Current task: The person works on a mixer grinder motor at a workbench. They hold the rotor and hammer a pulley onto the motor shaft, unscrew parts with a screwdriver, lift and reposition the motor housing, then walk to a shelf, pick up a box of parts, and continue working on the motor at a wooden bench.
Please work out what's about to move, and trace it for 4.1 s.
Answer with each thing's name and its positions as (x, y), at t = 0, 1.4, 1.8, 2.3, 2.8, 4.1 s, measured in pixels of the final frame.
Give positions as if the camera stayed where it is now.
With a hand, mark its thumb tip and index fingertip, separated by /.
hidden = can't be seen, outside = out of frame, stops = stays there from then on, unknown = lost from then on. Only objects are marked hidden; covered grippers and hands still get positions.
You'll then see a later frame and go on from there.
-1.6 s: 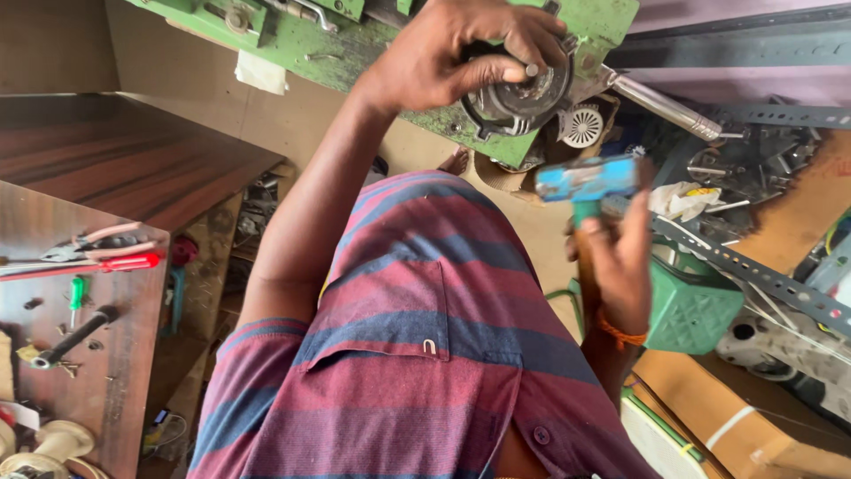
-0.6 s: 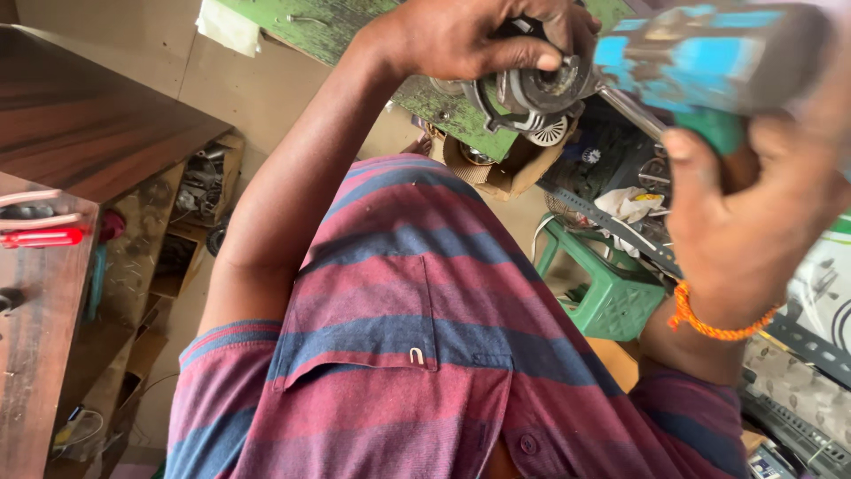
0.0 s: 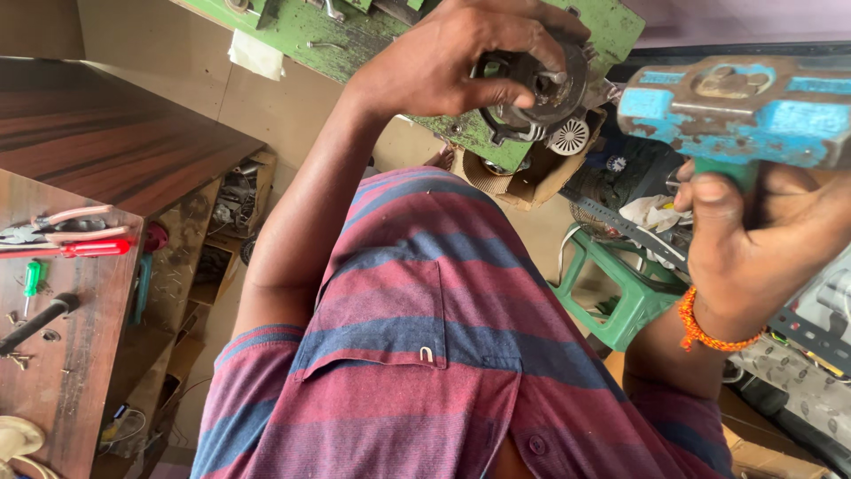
blue-headed hammer with wooden handle: (731, 149) (722, 163) (702, 185) (690, 191) (676, 200) (670, 205)
round black motor housing: (535, 85) (535, 81) (528, 81) (515, 77) (510, 81) (502, 93)
steel punch rod: (555, 79) (534, 25) (529, 56) (507, 43) (501, 55) (487, 68)
left hand: (526, 113)/(558, 68) (532, 47)/(539, 37) (532, 72)/(538, 58) (513, 65)/(501, 45) (501, 70)/(489, 51) (487, 89)/(477, 67)
right hand: (710, 189)/(811, 140) (709, 188)/(756, 157) (682, 201)/(709, 186) (676, 207)/(669, 209) (663, 215)/(652, 219) (665, 226)/(652, 224)

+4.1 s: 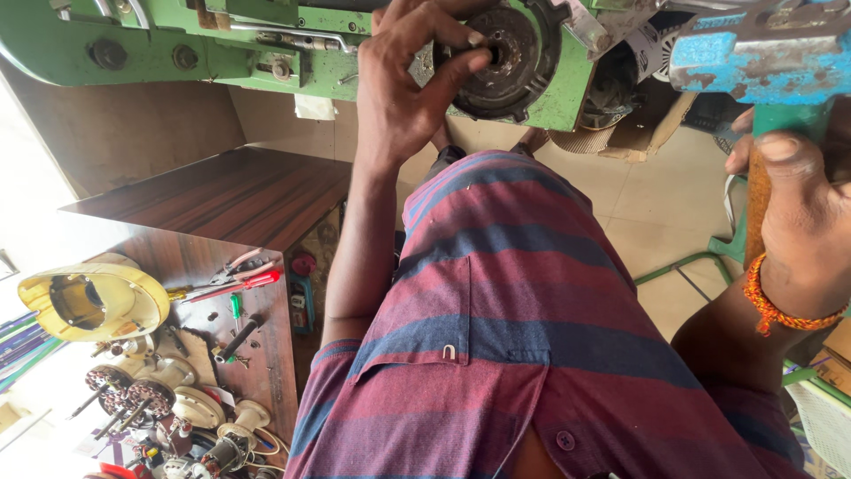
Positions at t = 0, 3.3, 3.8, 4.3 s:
blue-headed hammer with wooden handle: (785, 106) outside (758, 23) (595, 170)
round black motor housing: (500, 57) outside (535, 10) (513, 20)
steel punch rod: (476, 40) outside outside (510, 4)
left hand: (482, 60)/(465, 43) outside (526, 44)/outside (518, 68)/outside
right hand: (779, 137)/(764, 138) outside (823, 75)/outside (606, 175)/(641, 119)

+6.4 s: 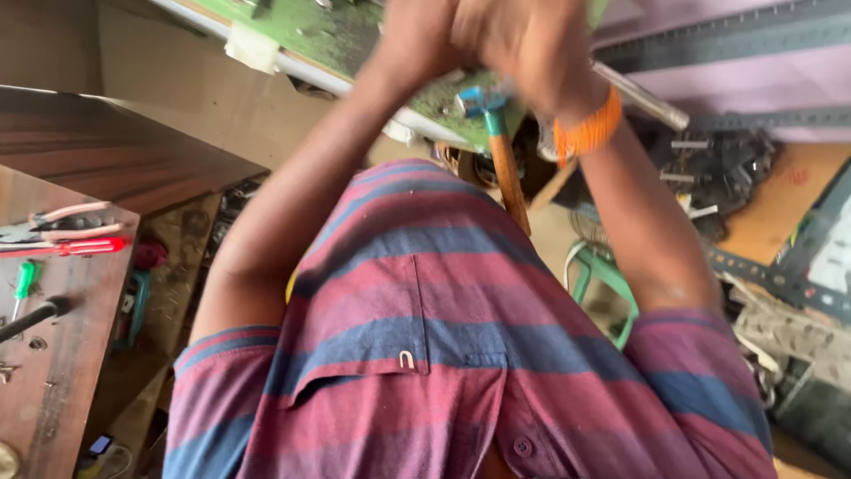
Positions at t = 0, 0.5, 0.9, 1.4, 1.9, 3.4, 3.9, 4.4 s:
round black motor housing: (494, 27) outside outside outside hidden hidden hidden hidden
steel punch rod: hidden (598, 146) (470, 182) (181, 221) hidden hidden hidden hidden
right hand: (486, 7)/(505, 11) (612, 149)/(604, 139) (493, 177)/(490, 167) (397, 94)/(390, 91) (294, 32)/(281, 28) unknown

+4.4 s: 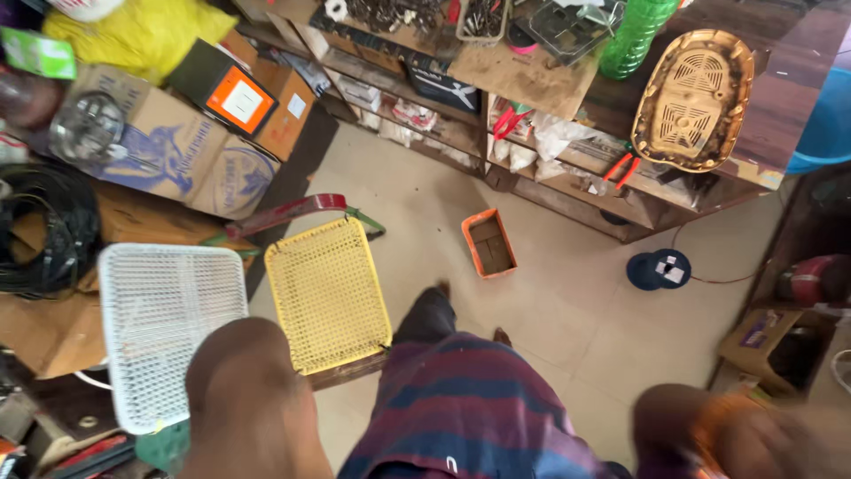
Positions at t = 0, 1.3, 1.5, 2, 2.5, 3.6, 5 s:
dark blue cardboard parts box: (443, 85) (439, 125) (438, 129) (433, 146) (433, 171) (391, 17) (381, 26)
left hand: (275, 449)/(248, 427) (412, 124)/(411, 94) (409, 132)/(410, 105) (412, 139)/(408, 110) (405, 175)/(406, 147) (341, 46)/outside (431, 34)/(444, 28)
right hand: (830, 376)/(812, 349) (447, 291)/(449, 288) (452, 231)/(453, 227) (461, 132)/(472, 139) (453, 182)/(474, 166) (443, 36)/(458, 22) (484, 61)/(487, 58)

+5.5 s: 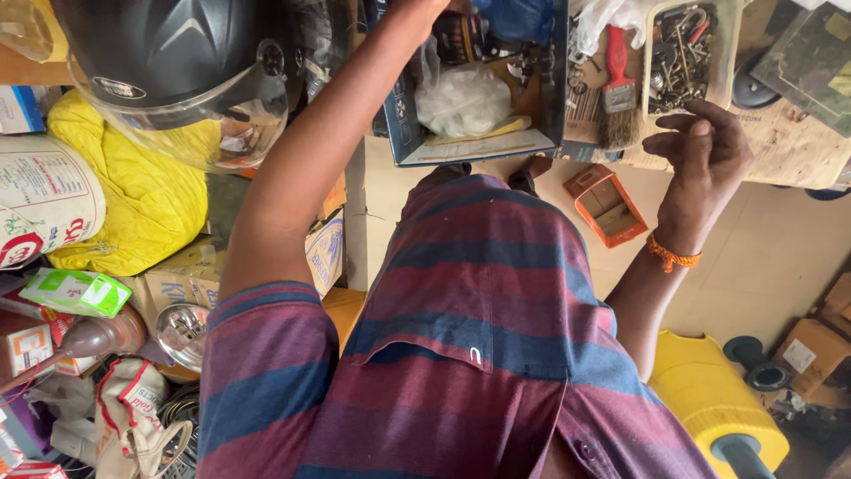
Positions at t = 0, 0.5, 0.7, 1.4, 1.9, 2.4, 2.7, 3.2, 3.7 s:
dark blue cardboard parts box: (472, 73) (477, 58) (452, 21) stops
blue plastic bag: (516, 19) outside (495, 11) (683, 146) (726, 91) (743, 87) (718, 73) (748, 78) (678, 69)
left hand: (485, 21)/(475, 21) outside (444, 1)/outside (598, 152)/(631, 107) (606, 65)/(624, 52) (640, 56)/(652, 38) (627, 11)/(636, 6) (655, 29)/(655, 23) (585, 42)/(590, 27)
right hand: (701, 115)/(690, 101) (566, 47)/outside (577, 41)/(525, 7) (614, 152)/(628, 101) (638, 90)/(688, 26) (648, 49)/outside (712, 66)/(736, 52) (723, 135)/(748, 119) (614, 123)/(613, 98)

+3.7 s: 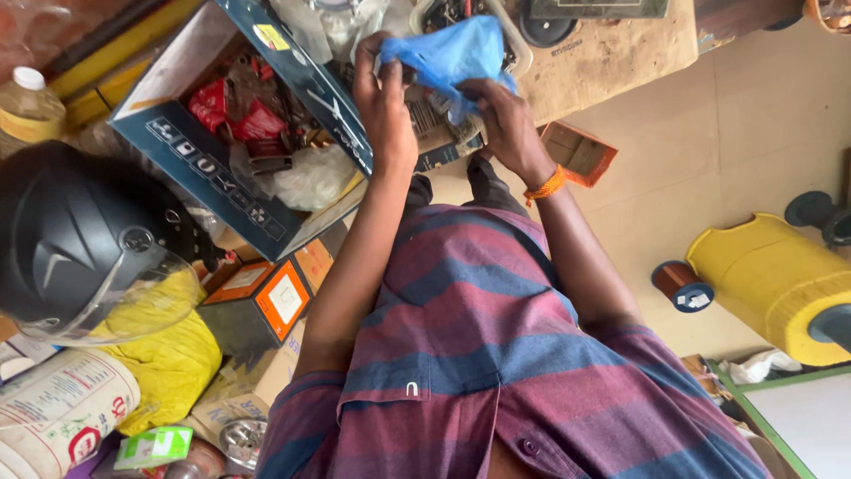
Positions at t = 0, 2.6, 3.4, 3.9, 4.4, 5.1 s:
blue plastic bag: (449, 56) (475, 65) (475, 79) (475, 79) (475, 79) hidden
small brass bushing: hidden hidden (563, 103) (545, 193) (589, 270) (799, 350)
left hand: (398, 55)/(396, 40) (409, 23)/(437, 14) (418, 140)/(425, 130) (525, 230)/(535, 193) (583, 283)/(610, 274) (774, 327)/(761, 325)
right hand: (480, 97)/(464, 78) (499, 44)/(474, 29) (579, 101)/(560, 88) (556, 202)/(543, 184) (594, 269)/(586, 258) (781, 347)/(815, 349)

